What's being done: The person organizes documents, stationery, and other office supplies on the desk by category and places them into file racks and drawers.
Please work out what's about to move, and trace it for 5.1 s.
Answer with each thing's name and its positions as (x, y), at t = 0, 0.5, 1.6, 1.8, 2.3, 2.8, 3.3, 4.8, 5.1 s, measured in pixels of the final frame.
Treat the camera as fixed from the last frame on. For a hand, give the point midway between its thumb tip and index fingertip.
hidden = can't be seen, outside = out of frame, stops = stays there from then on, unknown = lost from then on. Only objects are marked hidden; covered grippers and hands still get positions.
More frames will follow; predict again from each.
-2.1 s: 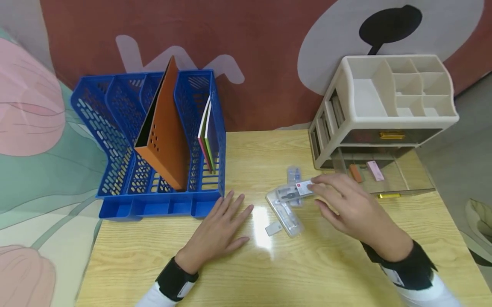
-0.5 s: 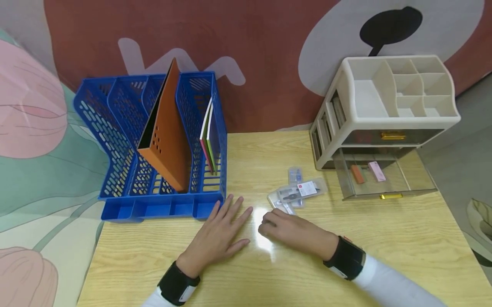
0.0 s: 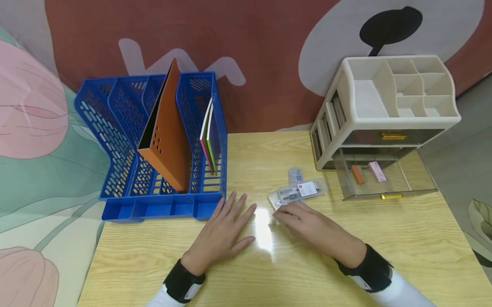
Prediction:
white eraser: hidden (331, 189) (391, 165) (391, 164) stops
left hand: (257, 222) (264, 215) (268, 211) (270, 211) unknown
right hand: (281, 220) (332, 196) (390, 166) (388, 166) (385, 166) (390, 161) (407, 169) (403, 196) (400, 190)

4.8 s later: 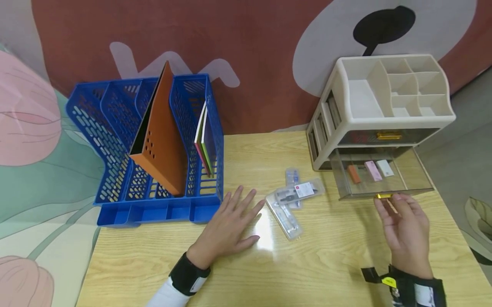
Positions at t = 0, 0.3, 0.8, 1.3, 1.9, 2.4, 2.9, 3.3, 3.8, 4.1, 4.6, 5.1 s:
translucent middle drawer with gold handle: (381, 174) (379, 170) (375, 161) (368, 153) stops
translucent bottom drawer with gold handle: hidden hidden hidden (353, 165) (353, 165) (354, 165) (355, 167) (359, 174) (361, 181) stops
left hand: (264, 221) (260, 221) (256, 224) (255, 229) (255, 229) (255, 227) (258, 228) (260, 228) (260, 227) (259, 226) (259, 224) (261, 216)
right hand: (399, 196) (396, 190) (389, 169) (381, 152) (381, 155) (366, 160) (364, 166) (370, 182) (375, 196) (375, 201) (382, 205) (380, 200)

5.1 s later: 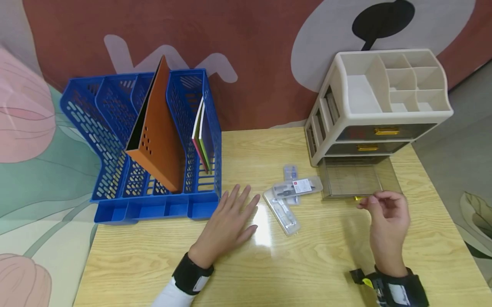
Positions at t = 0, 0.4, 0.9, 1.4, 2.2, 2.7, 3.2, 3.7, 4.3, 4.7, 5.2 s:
clear compass case with white and red label: (297, 188) (297, 188) (297, 188) (292, 188) (292, 185) (315, 182) (340, 178) (352, 174) (342, 170) (337, 172) (333, 175)
left hand: (259, 212) (262, 207) (264, 201) (267, 202) (265, 202) (264, 207) (262, 212) (264, 221) (259, 224) (257, 224) unknown
right hand: (377, 196) (344, 188) (304, 183) (295, 187) (292, 190) (317, 187) (343, 182) (352, 178) (342, 171) (339, 173) (337, 173)

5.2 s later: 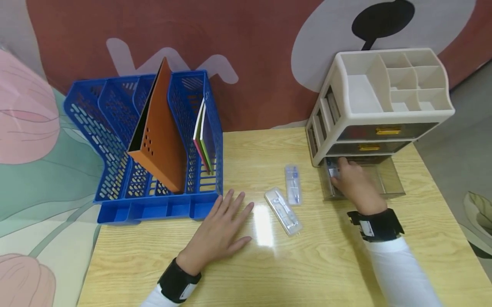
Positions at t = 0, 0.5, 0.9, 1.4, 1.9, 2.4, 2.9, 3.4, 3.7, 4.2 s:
clear case with blue compass: (293, 185) (293, 185) (293, 185) (293, 185) (292, 181) (291, 180) (289, 180) (300, 180) (317, 179) (343, 179)
right hand: (338, 173) (340, 178) (324, 182) (303, 181) (297, 185) (295, 187) (297, 187) (308, 184) (326, 182) (356, 183)

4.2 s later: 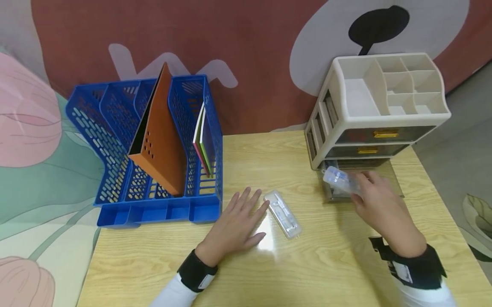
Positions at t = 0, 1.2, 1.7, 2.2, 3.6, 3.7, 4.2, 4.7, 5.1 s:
clear case with blue compass: (341, 182) (356, 171) (347, 176) stops
clear case with silver compass: (283, 214) (283, 214) (283, 214) (283, 214) (280, 211) (279, 211) (279, 212) (277, 210) (276, 207)
left hand: (269, 219) (256, 225) unknown
right hand: (354, 185) (363, 174) (353, 179) (351, 175) (285, 206) (283, 208) (287, 221) (287, 212) (286, 205)

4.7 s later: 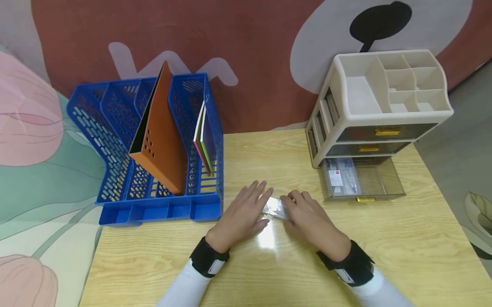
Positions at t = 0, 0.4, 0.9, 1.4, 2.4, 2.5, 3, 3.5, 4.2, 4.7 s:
clear case with silver compass: (278, 209) (277, 206) (275, 198) (277, 194) (302, 192) (308, 193) (347, 192) (370, 186) (379, 182) (375, 178)
left hand: (273, 205) (274, 205) (270, 201) (271, 199) (273, 201) (269, 200) (254, 206) (247, 216) (246, 219) (248, 224)
right hand: (288, 211) (287, 204) (290, 189) (295, 187) (314, 186) (320, 186) (360, 180) (380, 173) (384, 169) (381, 164)

